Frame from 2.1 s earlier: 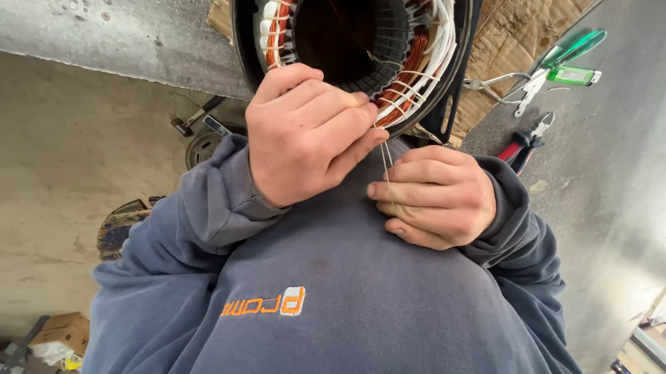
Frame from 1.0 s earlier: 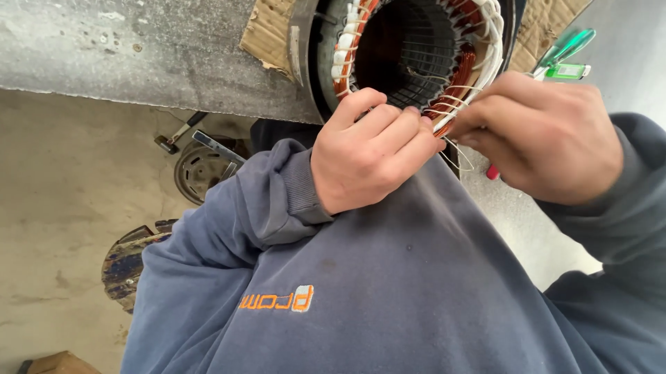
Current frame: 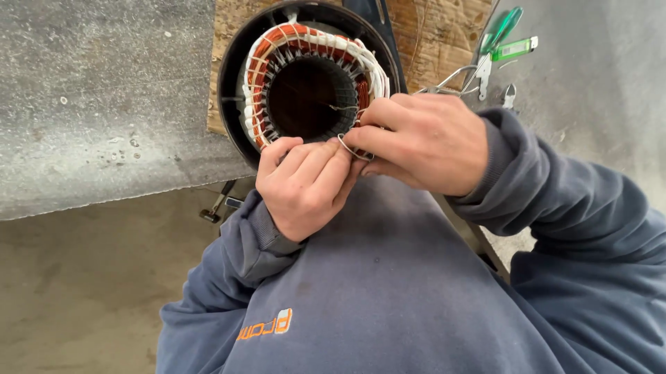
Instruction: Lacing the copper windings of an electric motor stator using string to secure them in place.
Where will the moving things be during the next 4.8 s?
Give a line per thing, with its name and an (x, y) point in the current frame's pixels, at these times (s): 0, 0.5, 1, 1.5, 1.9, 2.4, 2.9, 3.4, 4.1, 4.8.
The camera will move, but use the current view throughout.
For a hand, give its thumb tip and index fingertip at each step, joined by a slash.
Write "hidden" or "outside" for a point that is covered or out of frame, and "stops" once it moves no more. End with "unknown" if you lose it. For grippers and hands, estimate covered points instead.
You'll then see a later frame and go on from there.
white lacing string: (354, 152) (405, 170) (364, 156) (363, 158) (362, 160) (370, 147) hidden hidden hidden (381, 141)
left hand: (359, 156)/(346, 143) (365, 159)/(353, 149) (365, 161)/(354, 155) (360, 157)/(345, 156) (362, 165)/(348, 152) (362, 161)/(338, 169) (376, 165)/(353, 175) (370, 181)/(345, 178) (377, 220)/(356, 189) (305, 152)/(313, 124)
right hand: (369, 172)/(354, 136) (447, 212)/(444, 199) (334, 125)/(346, 143) (351, 146)/(379, 173) (365, 169)/(384, 179) (347, 118)/(319, 90) (343, 145)/(334, 124) (340, 145)/(326, 128) (356, 153)/(334, 134) (346, 131)/(348, 127)

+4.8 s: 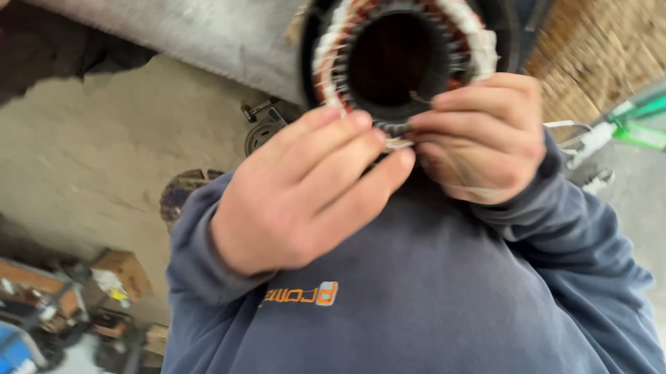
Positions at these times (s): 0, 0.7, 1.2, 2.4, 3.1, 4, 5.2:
white lacing string: (458, 171) (419, 194) (418, 159) (423, 175) (443, 175) hidden (404, 181)
left hand: (375, 175)/(401, 150) (387, 147)/(390, 124) (385, 137)/(386, 123) (394, 137)/(396, 122) (398, 150)/(401, 139) (398, 162)/(389, 153) (411, 170)/(401, 154)
right hand: (422, 140)/(426, 137) (414, 168)/(408, 162) (445, 183)/(436, 190) (431, 167)/(430, 159) (491, 224)/(473, 223) (396, 164)/(404, 155) (426, 200)/(436, 234)

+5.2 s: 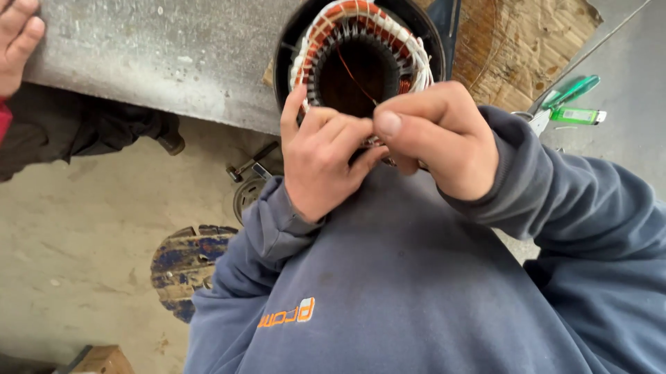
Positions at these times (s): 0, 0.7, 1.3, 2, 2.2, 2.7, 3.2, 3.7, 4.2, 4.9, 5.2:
white lacing string: (375, 137) (384, 136) (385, 137) (393, 133) (401, 122) (466, 99) (441, 117) (430, 101) (406, 100) (396, 103) (394, 106)
left hand: (382, 142)/(371, 126) (381, 126)/(383, 102) (380, 134)/(364, 115) (373, 147)/(370, 119) (400, 146)/(389, 134) (421, 138)/(420, 140) (411, 152)/(394, 160) (416, 133)/(392, 140) (404, 126)/(383, 129) (398, 127)/(383, 131) (396, 132)/(379, 135)
right hand: (386, 124)/(406, 166) (375, 183)/(409, 196) (399, 168)/(428, 192) (423, 179)/(450, 188) (424, 163)/(450, 183) (535, 142)/(539, 126) (543, 157)/(554, 148) (417, 139)/(413, 92) (403, 114)/(395, 98) (402, 121)/(402, 98) (396, 134)/(400, 120)

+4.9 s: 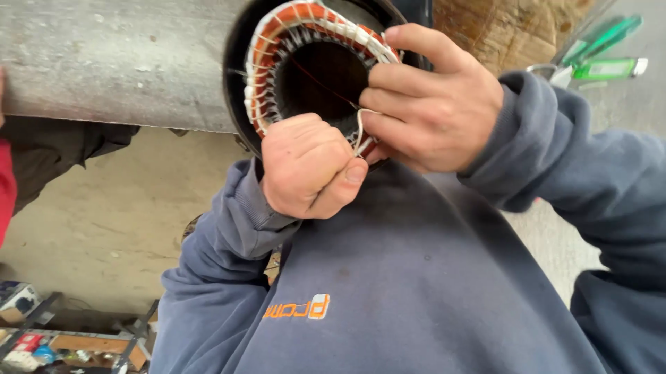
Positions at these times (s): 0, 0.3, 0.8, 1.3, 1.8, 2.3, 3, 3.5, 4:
white lacing string: (360, 127) (359, 130) (360, 127) (365, 127) (358, 124) (383, 122) (406, 212) (408, 198) (410, 187)
left hand: (364, 159)/(347, 163) (363, 163)/(342, 167) (362, 164)/(338, 168) (368, 169)/(340, 174) (364, 163)/(346, 169) (365, 170)/(346, 176) (390, 182)/(401, 169) (365, 191)/(355, 176) (370, 190)/(337, 192)
right hand: (376, 137)/(373, 111) (372, 147)/(374, 134) (363, 156)/(360, 137) (362, 145)/(362, 131) (374, 125)/(364, 113) (462, 200)/(432, 126) (454, 225)/(432, 236) (512, 268)/(452, 252) (415, 125)/(414, 104)

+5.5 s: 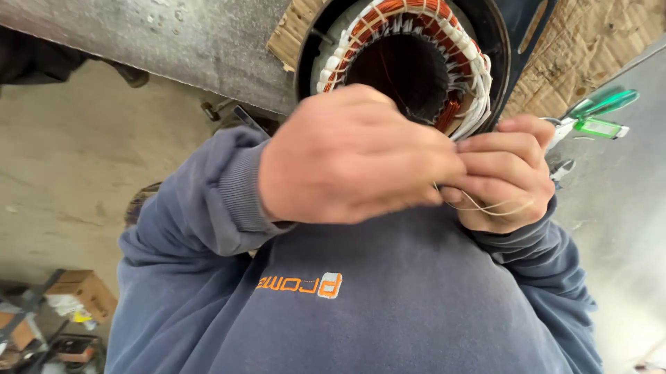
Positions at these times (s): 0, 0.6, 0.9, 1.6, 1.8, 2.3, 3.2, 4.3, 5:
white lacing string: (481, 206) (435, 164) (457, 185) (421, 192) (410, 174) (444, 177) (414, 154) (418, 142) (441, 153)
left hand: (420, 208)/(432, 195) (399, 146)/(417, 124) (399, 151)/(414, 131) (390, 155)/(406, 135) (389, 156)/(402, 135) (391, 154)/(401, 133) (402, 145)/(395, 140) (407, 186)/(416, 167) (431, 180)/(442, 170)
right hand: (442, 183)/(450, 176) (444, 189)/(444, 180) (456, 160)/(462, 144) (426, 175)/(447, 151) (429, 159)/(438, 150) (483, 302)/(466, 271) (420, 107)/(406, 151) (403, 299)/(416, 264) (516, 292)/(489, 269)

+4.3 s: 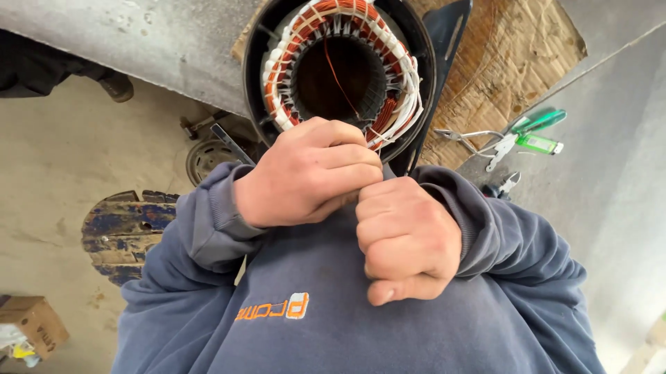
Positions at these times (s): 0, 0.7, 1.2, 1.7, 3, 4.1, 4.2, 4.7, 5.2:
white lacing string: (379, 156) (400, 165) (438, 234) (457, 196) (456, 174) (440, 166) (438, 164) (441, 155) (456, 188)
left hand: (373, 197)/(380, 180) (394, 191)/(402, 181) (365, 202)/(354, 191) (381, 184)/(357, 169) (369, 182)/(354, 165) (372, 180)/(352, 159) (371, 182)/(348, 159) (367, 176)/(348, 157) (371, 184)/(357, 165)
right hand: (372, 299)/(384, 268) (469, 282)/(449, 268) (490, 192)/(474, 174) (444, 128)/(416, 110) (436, 104)/(409, 95) (427, 112)/(403, 108) (427, 113)/(404, 99) (426, 124)/(411, 120) (430, 120)/(407, 106)

